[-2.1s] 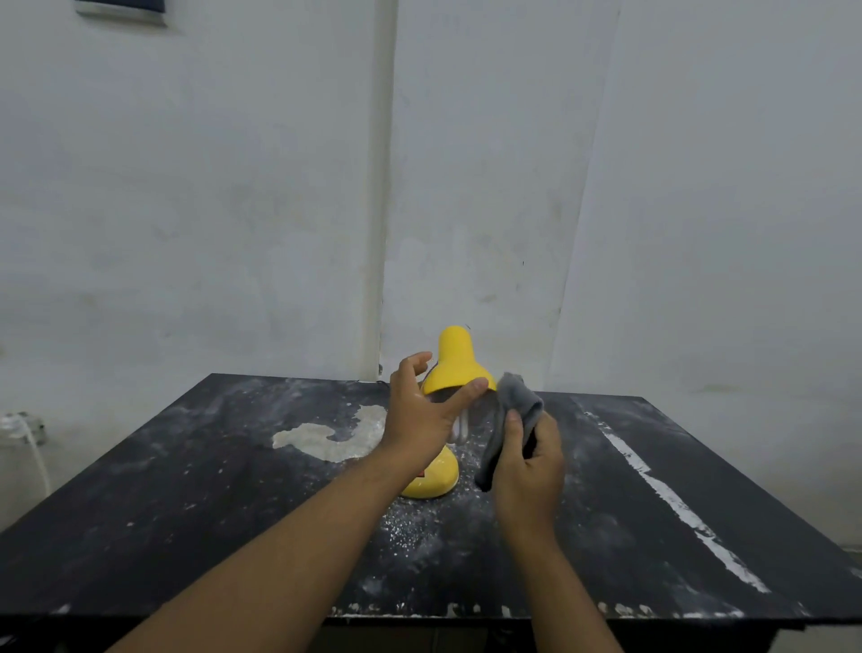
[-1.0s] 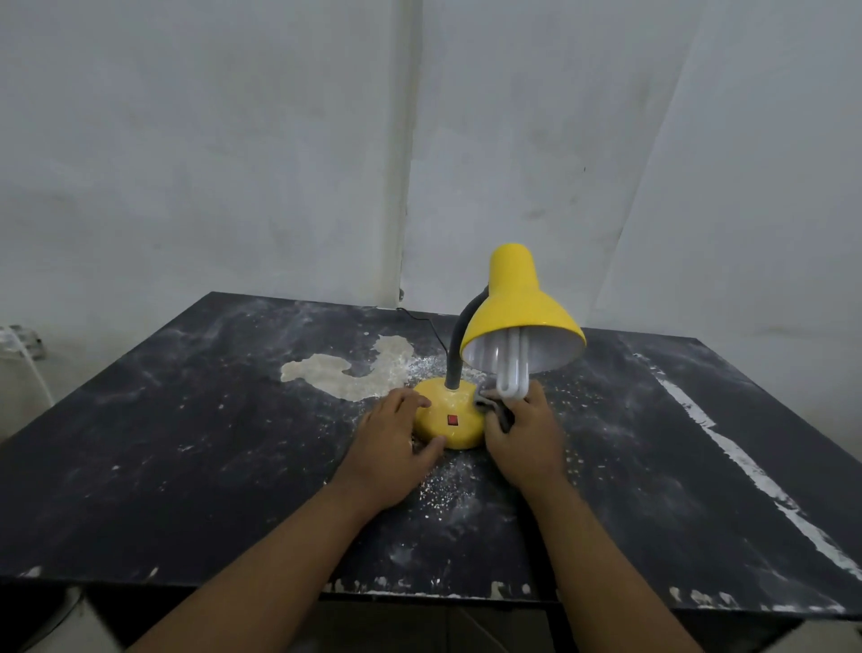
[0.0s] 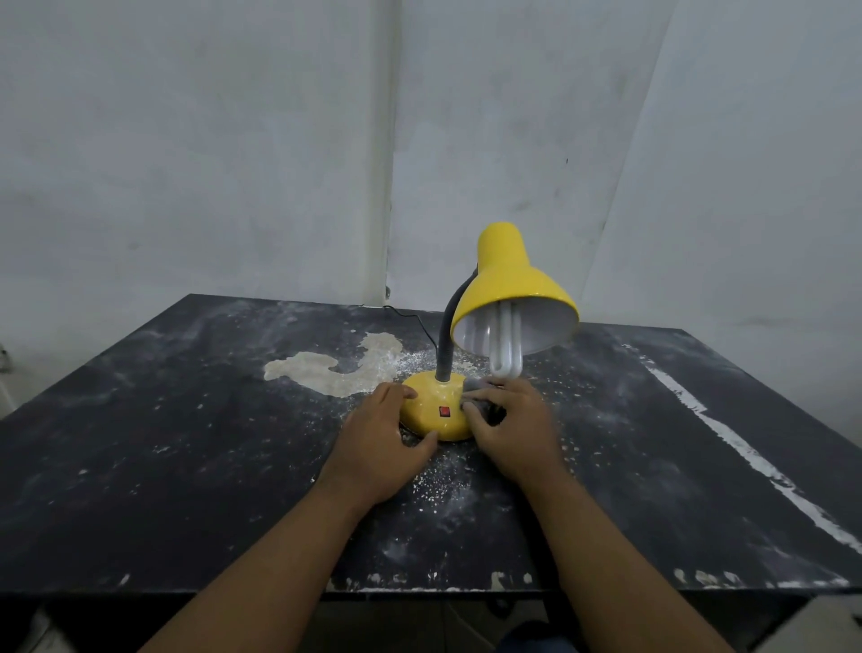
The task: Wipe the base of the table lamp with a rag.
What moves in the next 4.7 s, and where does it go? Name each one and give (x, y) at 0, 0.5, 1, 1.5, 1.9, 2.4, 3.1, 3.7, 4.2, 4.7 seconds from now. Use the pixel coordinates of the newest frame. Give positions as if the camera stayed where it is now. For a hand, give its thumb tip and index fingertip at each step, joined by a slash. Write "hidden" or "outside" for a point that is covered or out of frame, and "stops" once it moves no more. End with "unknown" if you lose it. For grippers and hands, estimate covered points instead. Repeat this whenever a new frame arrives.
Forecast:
gray rag: (480, 400) (482, 398) (487, 398) (481, 396) (478, 391) (490, 381) (475, 384) (462, 397) stops
right hand: (468, 408)/(464, 397) (480, 402)/(471, 393) (487, 402)/(475, 394) (476, 397)/(467, 392) (478, 401)/(470, 387) (491, 381)/(481, 375) (475, 383)/(470, 365) (469, 400)/(448, 382) (471, 402)/(448, 385) (474, 402)/(452, 390)

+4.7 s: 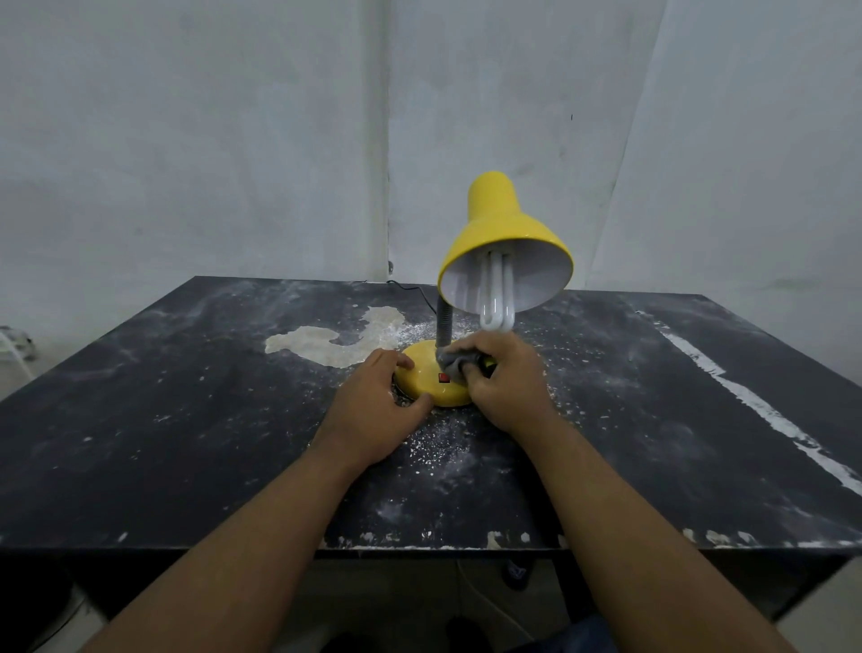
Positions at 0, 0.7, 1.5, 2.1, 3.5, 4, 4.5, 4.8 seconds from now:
gray rag: (461, 362) (456, 369) (455, 360) (419, 359) (444, 338) (452, 353) (479, 362) (468, 344)
left hand: (430, 397)/(414, 365) (430, 397)/(414, 366) (429, 394)/(401, 350) (428, 396)/(395, 341) (408, 396)/(402, 349) stops
right hand: (473, 367)/(449, 355) (471, 376)/(447, 365) (464, 362)/(442, 352) (420, 361)/(398, 348) (434, 346)/(431, 331) (440, 348)/(439, 344) (476, 336)/(483, 345) (464, 340)/(467, 343)

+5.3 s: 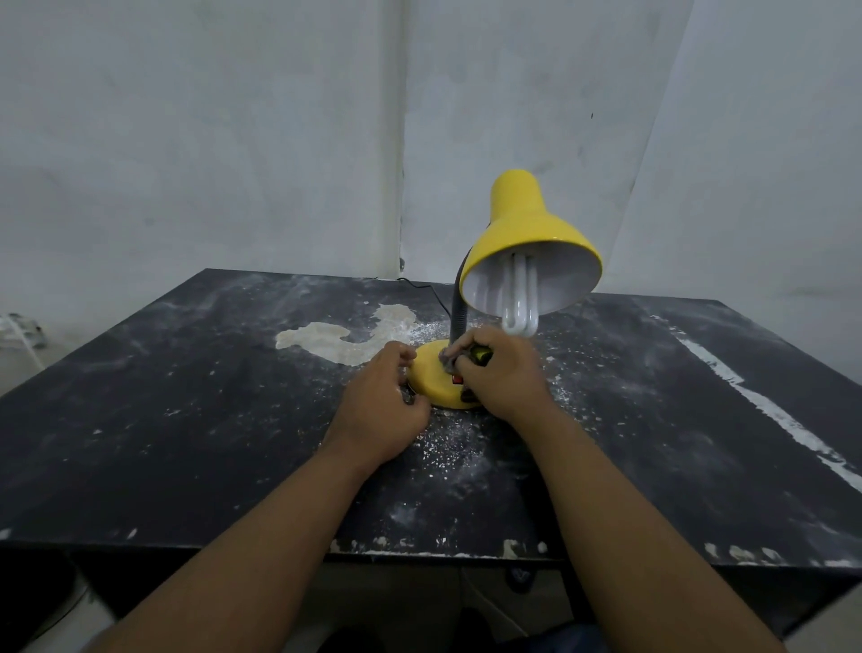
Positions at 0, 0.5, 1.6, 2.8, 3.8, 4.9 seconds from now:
gray rag: (465, 361) (463, 359) (456, 363) (484, 350) (433, 349) (474, 375)
left hand: (424, 397)/(416, 357) (421, 394)/(410, 350) (415, 398)/(417, 370) (416, 396)/(422, 367) (412, 395)/(415, 382) (421, 394)/(424, 363)
right hand: (461, 359)/(448, 359) (457, 356)/(448, 355) (446, 363)/(442, 365) (473, 351)/(474, 358) (428, 351)/(417, 359) (484, 355)/(469, 361)

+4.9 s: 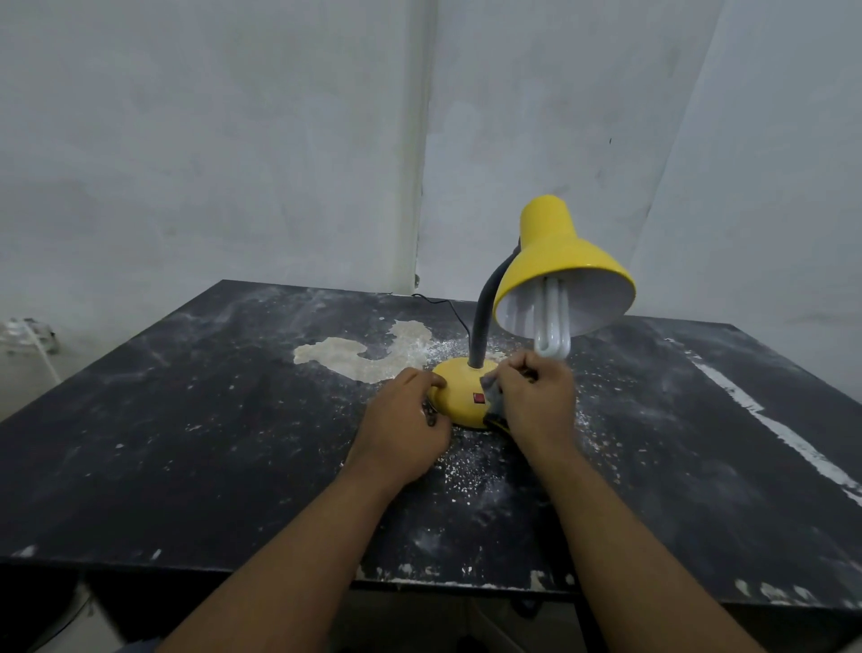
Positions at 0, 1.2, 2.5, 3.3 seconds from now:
gray rag: (496, 397) (441, 379) (449, 420) (532, 444)
left hand: (441, 415)/(445, 383) (417, 368)/(434, 358) (415, 367)/(414, 386) (505, 427)/(508, 408)
right hand: (506, 377)/(491, 384) (477, 377)/(469, 338) (454, 378)/(470, 376) (541, 407)/(537, 406)

